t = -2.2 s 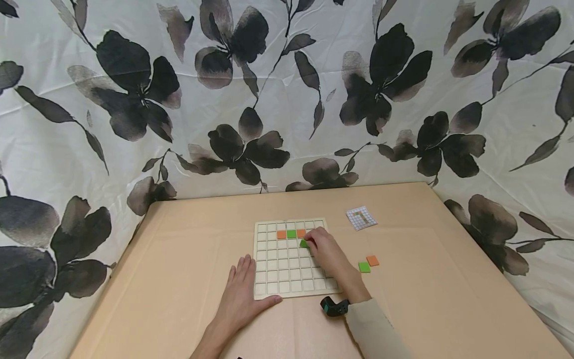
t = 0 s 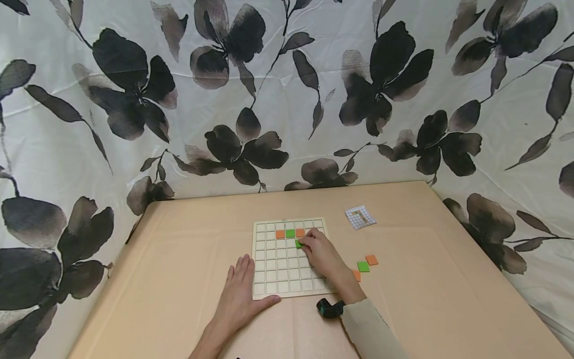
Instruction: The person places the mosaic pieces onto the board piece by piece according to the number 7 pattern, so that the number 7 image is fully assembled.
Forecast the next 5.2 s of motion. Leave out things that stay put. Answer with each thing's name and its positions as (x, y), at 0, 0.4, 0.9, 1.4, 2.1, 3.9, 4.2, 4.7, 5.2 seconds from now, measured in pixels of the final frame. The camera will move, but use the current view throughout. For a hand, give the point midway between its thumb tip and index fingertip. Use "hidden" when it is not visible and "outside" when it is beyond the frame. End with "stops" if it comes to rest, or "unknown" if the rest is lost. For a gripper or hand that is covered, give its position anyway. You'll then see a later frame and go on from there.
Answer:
right hand: (298, 246) (298, 250) (296, 255) (296, 253) (297, 244) (300, 241) (305, 236) (318, 231) (329, 220)

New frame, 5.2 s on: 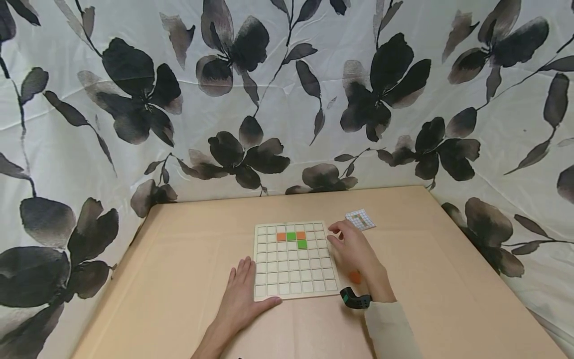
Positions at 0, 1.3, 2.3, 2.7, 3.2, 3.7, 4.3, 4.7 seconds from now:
orange square mosaic tile: (356, 278) (356, 278) hidden hidden (354, 277) (353, 271) (353, 263) (351, 261)
right hand: (327, 235) (341, 262) (348, 278) (349, 277) (353, 279) (351, 273) (350, 268) (349, 265)

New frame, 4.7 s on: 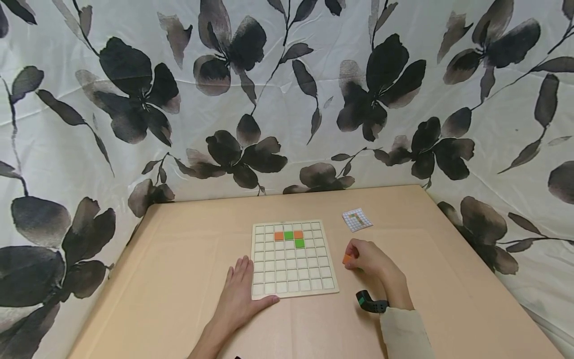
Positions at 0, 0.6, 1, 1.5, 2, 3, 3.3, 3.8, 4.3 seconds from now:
orange square mosaic tile: (347, 259) (341, 252) (335, 249) (329, 249) (322, 251) (309, 252) (306, 252) stops
right hand: (346, 263) (339, 255) (333, 252) (326, 252) (320, 252) (308, 252) (306, 253) stops

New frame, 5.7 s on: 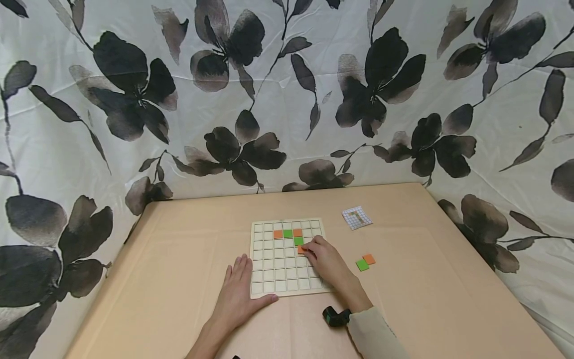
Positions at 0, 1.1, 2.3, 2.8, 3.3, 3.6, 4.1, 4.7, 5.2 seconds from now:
right hand: (301, 253) (297, 255) (305, 252) (311, 250) (312, 251) (311, 252) (310, 254) (313, 253) (323, 250)

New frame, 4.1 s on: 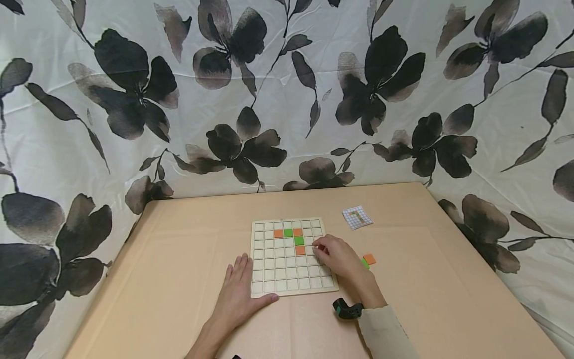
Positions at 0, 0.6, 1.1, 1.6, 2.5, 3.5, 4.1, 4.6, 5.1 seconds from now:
green square mosaic tile: (365, 264) (365, 264) (365, 264) (365, 264) (365, 264) (360, 260) (360, 257) (360, 255) (357, 251)
right hand: (311, 251) (314, 251) (324, 247) (333, 243) (348, 252) (356, 262) (357, 259) stops

